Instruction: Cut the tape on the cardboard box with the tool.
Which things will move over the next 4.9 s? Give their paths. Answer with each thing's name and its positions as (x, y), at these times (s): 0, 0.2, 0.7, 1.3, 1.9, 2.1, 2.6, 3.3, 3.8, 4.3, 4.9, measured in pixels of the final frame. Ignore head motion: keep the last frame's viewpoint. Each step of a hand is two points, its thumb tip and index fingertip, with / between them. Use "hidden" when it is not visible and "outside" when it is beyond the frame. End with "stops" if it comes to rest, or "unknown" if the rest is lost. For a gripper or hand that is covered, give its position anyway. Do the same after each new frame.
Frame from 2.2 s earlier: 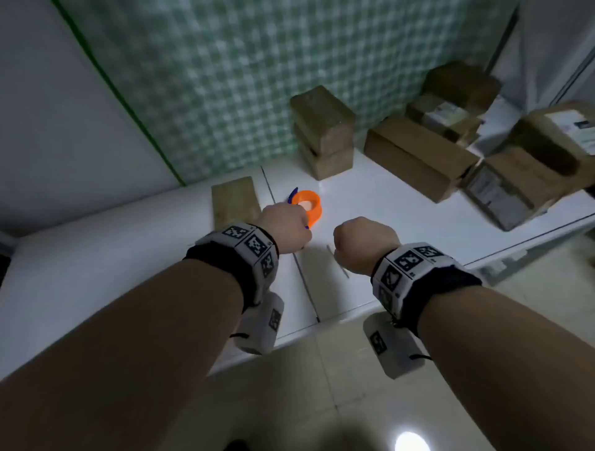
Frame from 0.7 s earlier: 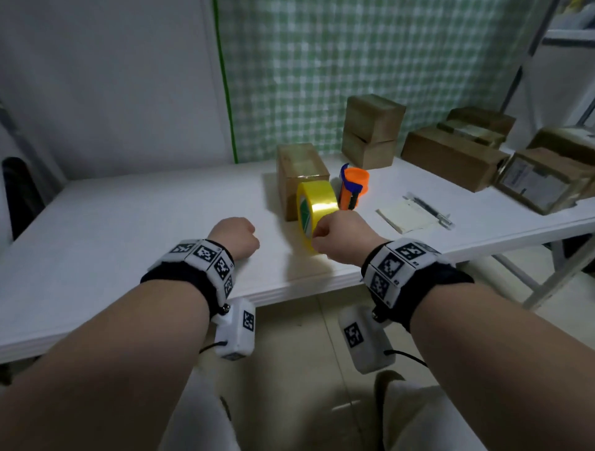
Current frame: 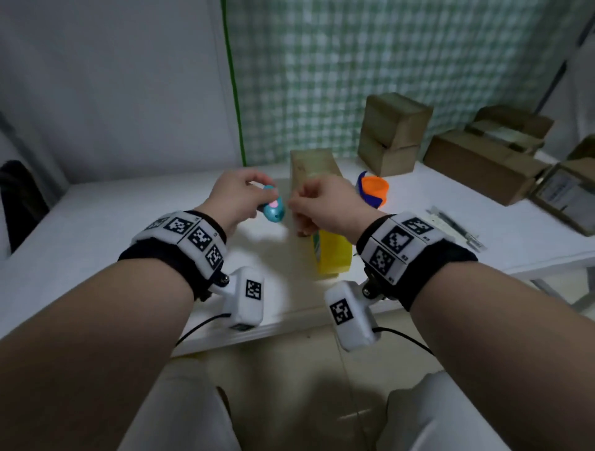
yellow tape roll: (332, 249) (333, 242) (332, 235) (310, 239) (272, 241) (273, 244) (266, 251) (263, 257) (260, 256) stops
small teal cutter: (272, 206) (304, 189) (352, 195) (346, 198) (324, 173) (327, 176) (322, 177) (324, 173) (307, 192) (286, 209) (283, 214)
small taped cardboard box: (314, 172) (314, 172) (314, 172) (314, 172) (328, 206) (327, 205) (325, 204) (319, 205) (310, 193) stops
left hand: (279, 193)/(277, 188) (306, 172)/(297, 168) (332, 190)/(318, 202) (333, 213)/(336, 212) (306, 210)/(293, 220) (302, 209)/(293, 217) (296, 223)/(289, 230) (296, 215)/(275, 223) (282, 217)/(275, 223) (278, 219)/(275, 227) (279, 220)/(277, 225)
right hand: (290, 201)/(295, 207) (298, 178)/(300, 181) (344, 192)/(343, 201) (340, 192)/(336, 206) (329, 189)/(305, 177) (301, 200)/(307, 189) (299, 201)/(308, 192) (325, 177)/(320, 150) (300, 195)/(307, 194) (282, 211)/(286, 207) (282, 210)/(283, 205)

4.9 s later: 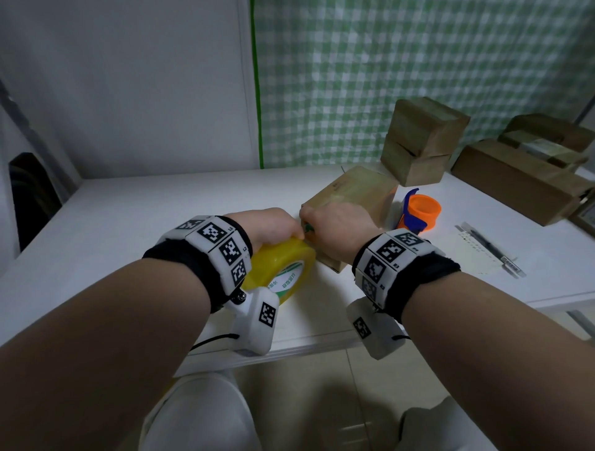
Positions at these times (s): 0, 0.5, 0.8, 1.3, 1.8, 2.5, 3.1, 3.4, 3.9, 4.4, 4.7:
yellow tape roll: (280, 269) (285, 267) (284, 266) (282, 271) (286, 270) (286, 268) (280, 269) (279, 270) (275, 275) (246, 270) (265, 272)
small teal cutter: (308, 228) (317, 229) (321, 231) (320, 229) (322, 232) (329, 226) (326, 223) (323, 228) (329, 237) (339, 213) (382, 203)
left hand: (304, 236)/(300, 240) (303, 236)/(298, 241) (303, 235)/(295, 241) (303, 235)/(297, 243) (301, 237)/(300, 246) (300, 236)/(295, 244) (300, 238)/(294, 245) (299, 239)/(296, 244) (295, 233)/(292, 242) (249, 237)/(237, 213) (264, 243)/(256, 248)
right hand: (307, 224)/(307, 218) (312, 229)/(306, 227) (310, 230)/(306, 229) (308, 233)/(310, 232) (310, 232)/(305, 230) (318, 231)/(316, 228) (316, 229)/(315, 225) (314, 230)/(314, 228) (326, 232)/(321, 235) (331, 210)/(328, 209) (373, 201)/(371, 199)

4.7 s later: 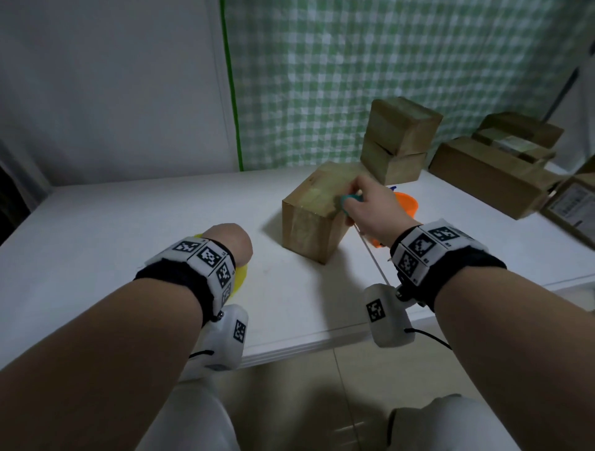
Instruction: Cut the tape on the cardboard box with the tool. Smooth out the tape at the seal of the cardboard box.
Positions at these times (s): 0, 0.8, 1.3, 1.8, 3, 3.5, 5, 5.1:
yellow tape roll: (236, 274) (221, 251) stops
small teal cutter: (351, 200) (368, 279) stops
small taped cardboard box: (324, 211) (321, 215) (309, 219) (309, 220) (311, 220) (312, 219) (305, 219) (305, 219)
left hand: (241, 246)/(234, 251) (307, 230)/(308, 202) (317, 225)/(301, 197) (306, 252)/(298, 200) (333, 219)/(298, 214) (331, 248)/(298, 209) (292, 249)/(289, 187) (291, 248)/(288, 187)
right hand: (348, 199)/(346, 197) (357, 230)/(350, 234) (333, 204)/(321, 201) (328, 210)/(322, 203) (331, 208)/(322, 203) (332, 209)/(323, 204) (296, 241)/(295, 195) (301, 232)/(298, 204)

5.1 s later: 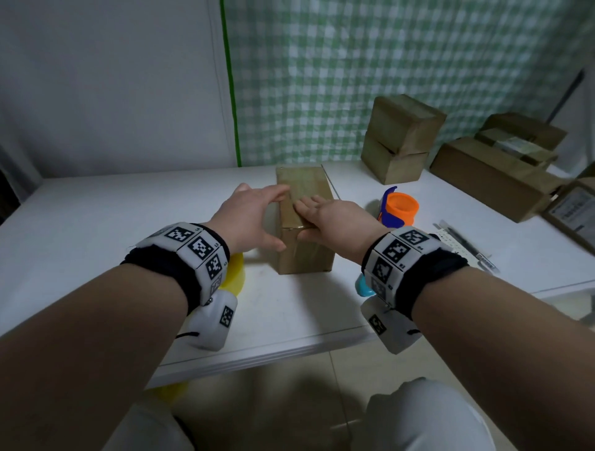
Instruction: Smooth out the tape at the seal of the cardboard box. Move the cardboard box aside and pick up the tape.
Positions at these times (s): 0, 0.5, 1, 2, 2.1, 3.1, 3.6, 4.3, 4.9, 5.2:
yellow tape roll: (233, 273) (233, 273) (233, 273) (222, 273) (223, 282) (303, 258) (287, 271) (285, 276) stops
small taped cardboard box: (304, 219) (305, 216) (320, 159) (327, 162) stops
left hand: (288, 249)/(287, 185) (260, 228)/(279, 179) (271, 179)/(276, 160) (257, 258)/(229, 240) (253, 267)/(226, 228) (300, 249)/(293, 214) (280, 216)/(278, 218) (275, 210)/(280, 211) (266, 215)/(275, 216) (274, 220)/(279, 213)
right hand: (299, 232)/(296, 203) (278, 222)/(312, 195) (312, 167)/(330, 148) (313, 221)/(316, 226) (317, 238)/(324, 239) (310, 212)/(308, 216) (291, 222)/(296, 219) (292, 213)/(294, 214) (298, 217)/(295, 216) (296, 221)/(288, 210)

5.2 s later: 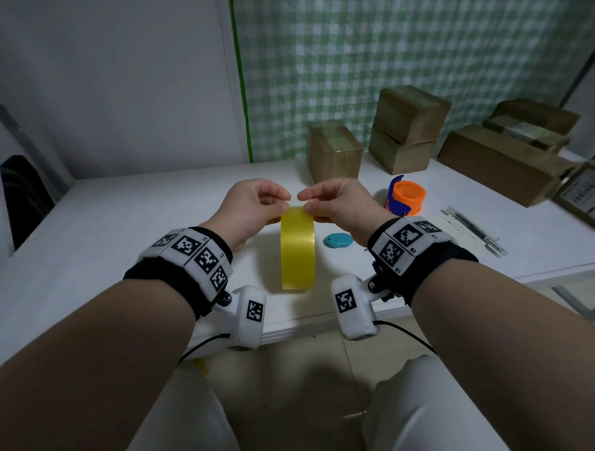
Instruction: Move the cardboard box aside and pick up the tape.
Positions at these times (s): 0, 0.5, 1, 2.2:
yellow tape roll: (297, 248) (297, 249) (297, 250) (332, 212)
left hand: (286, 207)/(289, 199) (292, 206)/(295, 202) (296, 196)/(290, 205) (298, 194)/(297, 199)
right hand: (306, 206)/(298, 198) (303, 206)/(301, 206) (300, 199)/(309, 206) (315, 214)/(322, 185)

